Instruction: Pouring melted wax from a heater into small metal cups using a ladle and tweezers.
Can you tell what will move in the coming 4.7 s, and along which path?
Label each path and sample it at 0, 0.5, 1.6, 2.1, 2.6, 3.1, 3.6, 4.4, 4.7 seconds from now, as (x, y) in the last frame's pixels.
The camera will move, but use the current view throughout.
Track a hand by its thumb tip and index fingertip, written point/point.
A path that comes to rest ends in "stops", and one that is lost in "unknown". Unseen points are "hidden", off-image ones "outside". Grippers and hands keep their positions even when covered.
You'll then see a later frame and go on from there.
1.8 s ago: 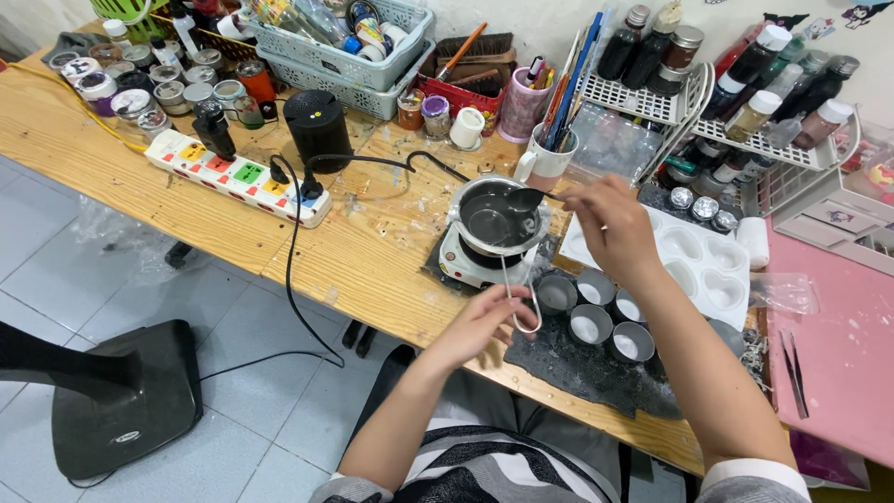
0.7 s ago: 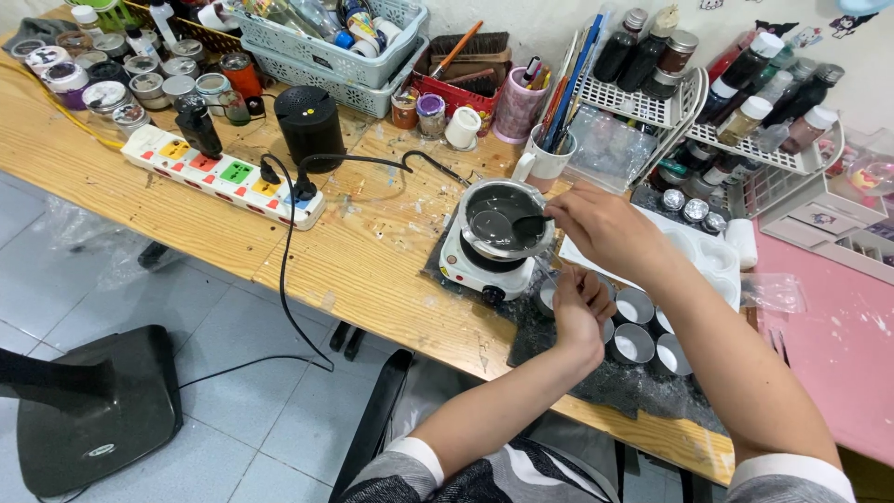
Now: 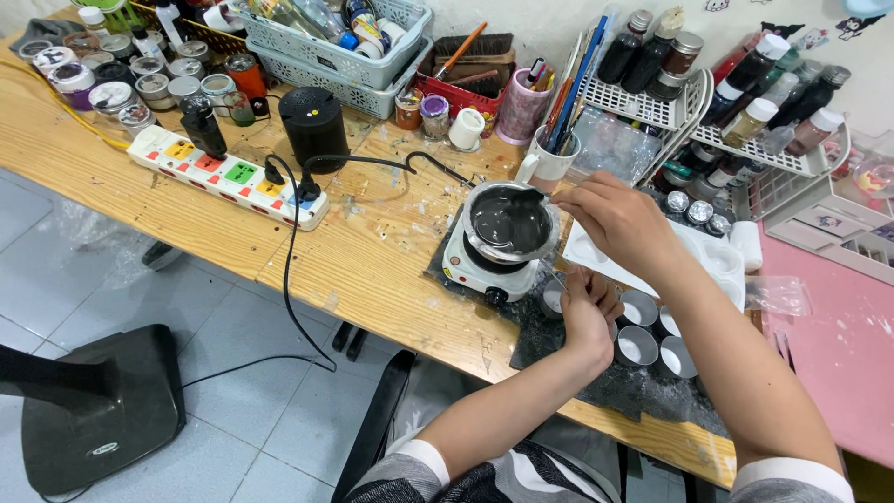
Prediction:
metal spoon: (542, 197) (542, 241) (543, 209) (538, 221) (551, 232) (549, 242) (530, 239) (549, 231) (548, 234)
small metal cup: (492, 225) (492, 225) hidden hidden (524, 238) (514, 241) (509, 240) (501, 238) (498, 238)
left hand: (572, 264)/(589, 289) (568, 268)/(579, 292) (487, 282)/(516, 305) stops
right hand: (565, 210)/(561, 200) (560, 218)/(559, 219) (572, 200)/(573, 202) (554, 214)/(552, 212) (590, 236)/(582, 239) (579, 273)/(577, 267) (543, 243)/(542, 239) (598, 214)/(583, 220) (575, 223)/(561, 227)

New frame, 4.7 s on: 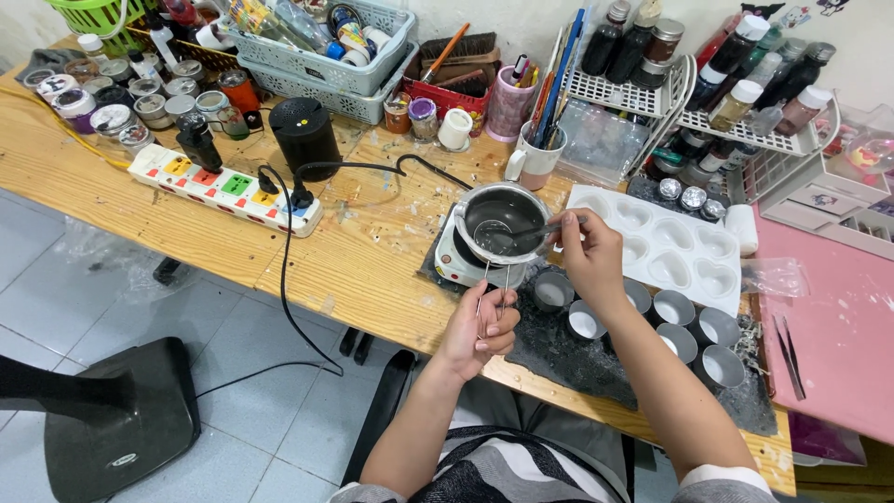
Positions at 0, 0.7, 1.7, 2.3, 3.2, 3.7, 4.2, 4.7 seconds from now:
metal spoon: (539, 231) (539, 232) (545, 234) (541, 249) (551, 227) (563, 208) (551, 224) (589, 228)
left hand: (482, 279)/(505, 303) (483, 279)/(507, 305) (483, 278)/(506, 303) (484, 279)/(507, 304) (484, 278)/(508, 304) (484, 279)/(507, 304) (486, 279)/(509, 304) (500, 284)/(530, 303)
right hand: (565, 218)/(552, 222) (570, 220)/(557, 224) (564, 229)/(555, 230) (554, 239)/(548, 238) (604, 218)/(585, 223) (587, 227)/(583, 224) (565, 231)/(558, 224) (735, 286)/(738, 276)

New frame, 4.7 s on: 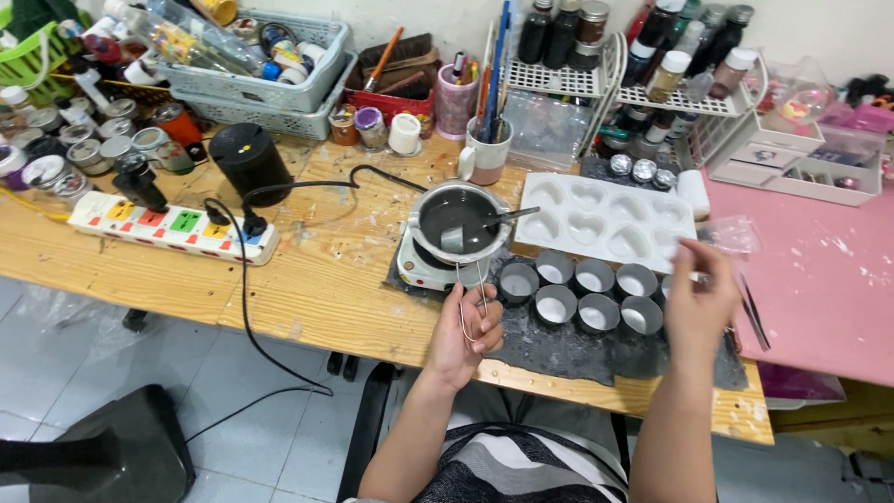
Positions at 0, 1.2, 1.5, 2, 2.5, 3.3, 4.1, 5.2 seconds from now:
dark metal tweezers: (753, 314) (639, 268) (512, 239) (480, 231) (510, 244) (538, 260) (545, 259) (556, 257)
small metal cup: (453, 239) (453, 239) (453, 239) (455, 229) (478, 233) (489, 235) (490, 234) (496, 238)
right hand: (680, 251)/(682, 241) (653, 272)/(656, 262) (517, 245)/(516, 228) (493, 241)/(490, 230) (527, 260)/(527, 255) (543, 266)/(549, 267) (548, 263)/(553, 264) (557, 260)/(562, 256)

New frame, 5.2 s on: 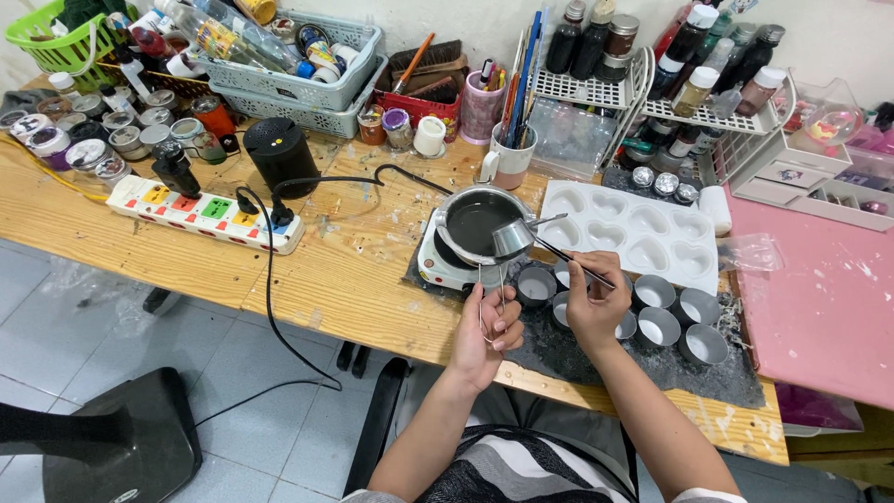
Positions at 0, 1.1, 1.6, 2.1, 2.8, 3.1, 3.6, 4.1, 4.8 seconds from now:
dark metal tweezers: (570, 260) (572, 258) (573, 239) (600, 188) (588, 251) (587, 259) (579, 316) (597, 259) (604, 265)
small metal cup: (511, 239) (513, 237) (508, 228) (544, 191) (541, 257) (541, 259) (537, 271) stops
right hand: (571, 265)/(576, 260) (575, 261)/(580, 258) (576, 242)/(583, 237) (600, 190)/(612, 187) (586, 251)/(592, 248) (586, 262)/(593, 258) (567, 326)/(564, 312) (598, 263)/(601, 255) (603, 265)/(607, 257)

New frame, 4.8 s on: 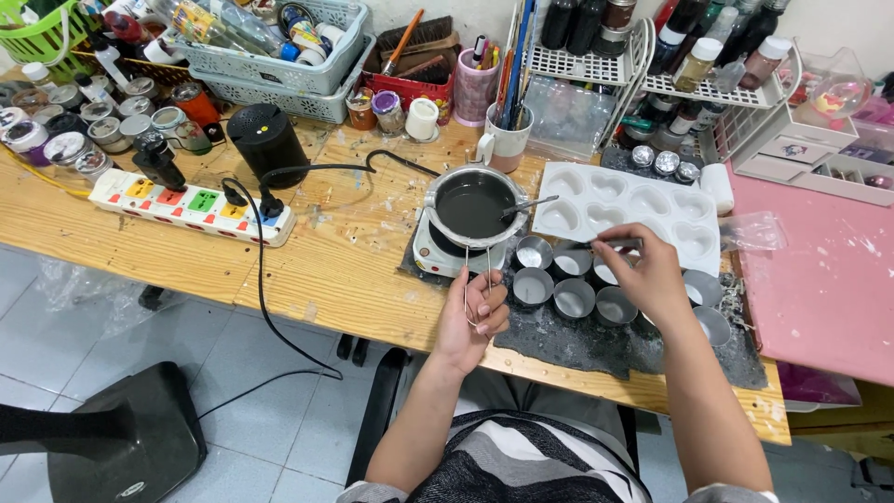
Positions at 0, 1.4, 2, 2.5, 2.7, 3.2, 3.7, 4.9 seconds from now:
dark metal tweezers: (598, 246) (539, 199) (511, 204) (527, 192) (524, 201) (522, 209) (517, 210) (514, 204)
small metal cup: (532, 288) (479, 208) (462, 207) stops
left hand: (463, 267)/(495, 283) (469, 266)/(501, 282) (469, 265)/(502, 278) (472, 266)/(509, 281) (472, 268)/(510, 282) (475, 268)/(513, 283) (477, 267)/(515, 282) (510, 267)/(531, 277)
right hand: (597, 245)/(601, 237) (534, 205)/(546, 184) (509, 216)/(518, 201) (524, 201)/(532, 188) (519, 213)/(525, 202) (523, 218)/(525, 205) (520, 219)/(527, 204) (524, 198)/(527, 192)

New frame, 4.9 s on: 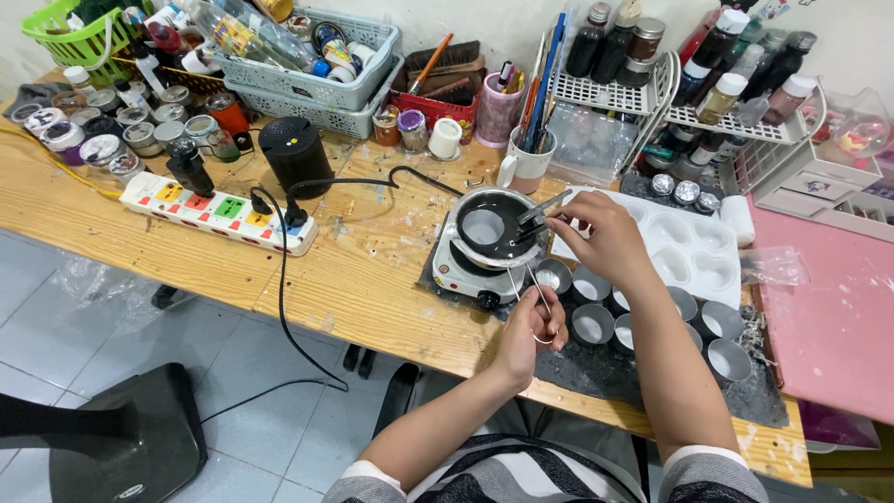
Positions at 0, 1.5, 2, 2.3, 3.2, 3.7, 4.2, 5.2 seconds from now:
dark metal tweezers: (538, 229) (537, 240) (537, 230) (558, 229) (605, 263) (800, 315) (803, 333) (820, 342)
right hand: (548, 224)/(551, 218) (554, 230)/(555, 225) (564, 220)/(561, 214) (580, 228)/(574, 216) (643, 278)/(634, 266) (812, 342)/(813, 341) (804, 361)/(803, 354) (551, 202)/(539, 199)

